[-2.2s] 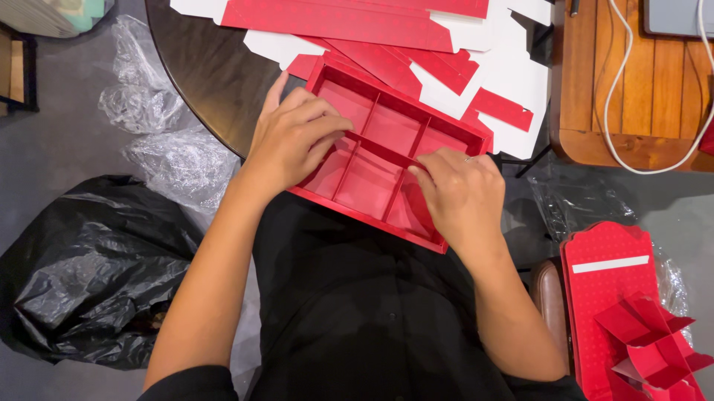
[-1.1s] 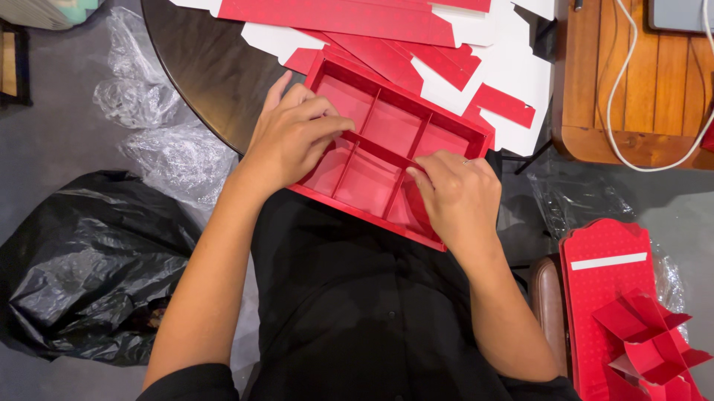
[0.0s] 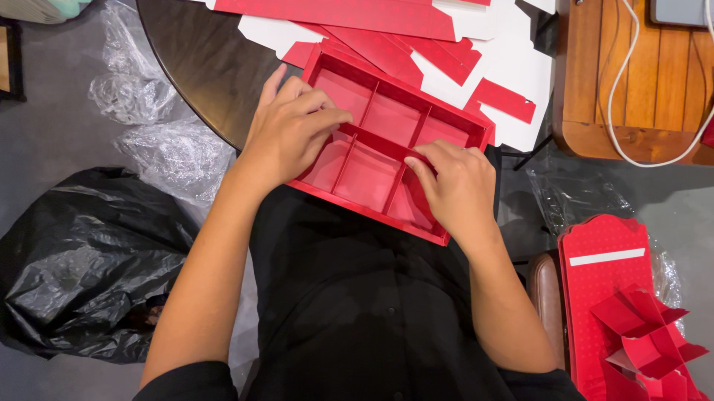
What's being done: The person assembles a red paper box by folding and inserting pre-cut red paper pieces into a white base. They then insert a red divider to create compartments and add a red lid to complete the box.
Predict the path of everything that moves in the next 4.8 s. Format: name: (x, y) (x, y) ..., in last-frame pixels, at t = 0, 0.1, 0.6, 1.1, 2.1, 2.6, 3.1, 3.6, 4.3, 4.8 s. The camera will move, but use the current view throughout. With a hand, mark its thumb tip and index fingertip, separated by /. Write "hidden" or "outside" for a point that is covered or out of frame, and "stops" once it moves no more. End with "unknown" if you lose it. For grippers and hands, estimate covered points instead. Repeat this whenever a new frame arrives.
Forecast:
left hand: (331, 129)/(346, 120) (332, 129)/(346, 120) (328, 128)/(349, 119) (333, 134)/(346, 119) (337, 142)/(345, 125) (338, 142)/(348, 126) (340, 143)/(347, 128) (339, 144)/(350, 129) (338, 138)/(352, 130) (415, 171)/(436, 151)
right hand: (408, 158)/(419, 155) (408, 157)/(419, 154) (416, 163)/(416, 146) (417, 171)/(412, 149) (403, 175)/(406, 151) (398, 175)/(411, 156) (394, 174)/(407, 150) (352, 165)/(369, 133) (429, 180)/(430, 142) (451, 216)/(482, 170)

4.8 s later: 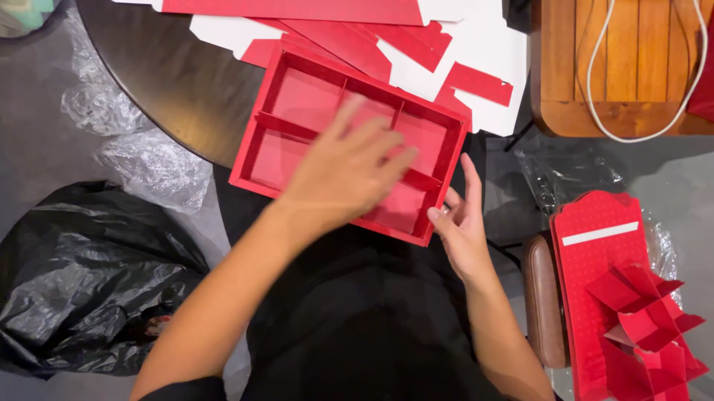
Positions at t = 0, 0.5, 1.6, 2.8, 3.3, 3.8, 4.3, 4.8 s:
left hand: (385, 168)/(404, 145) (407, 174)/(408, 176) (419, 178)/(407, 183) (378, 203)/(360, 163) (384, 218)/(373, 154) (384, 217)/(377, 154) (384, 219)/(376, 155) (380, 221)/(371, 158)
right hand: (430, 210)/(461, 159) (423, 211)/(450, 160) (419, 211)/(441, 161) (439, 172)/(458, 132) (402, 150)/(392, 135) (397, 154)/(380, 130) (392, 154)/(381, 129) (392, 157)/(374, 136)

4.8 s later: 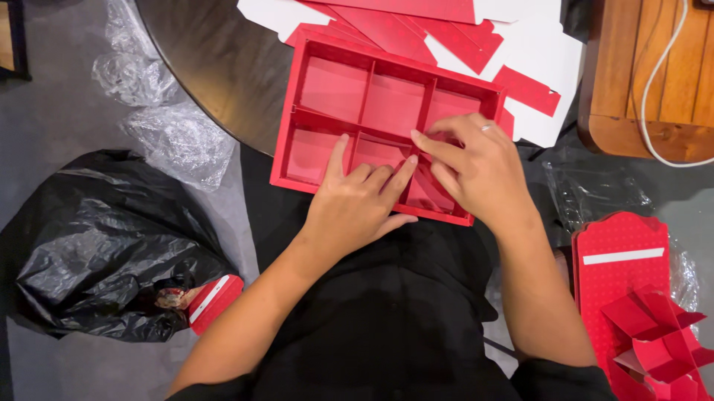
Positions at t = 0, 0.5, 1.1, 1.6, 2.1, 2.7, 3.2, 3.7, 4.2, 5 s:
left hand: (411, 223)/(410, 157) (296, 143)/(272, 101) (288, 139)/(280, 100) (287, 137)/(279, 99) (357, 158)/(339, 151) (354, 153)/(348, 154) (314, 142)/(309, 127) (295, 134)/(285, 96) stops
right hand: (431, 159)/(417, 135) (322, 131)/(323, 102) (310, 119)/(316, 111) (314, 117)/(314, 95) (373, 138)/(378, 122) (373, 136)/(381, 126) (364, 132)/(369, 116) (303, 122)/(304, 113) stops

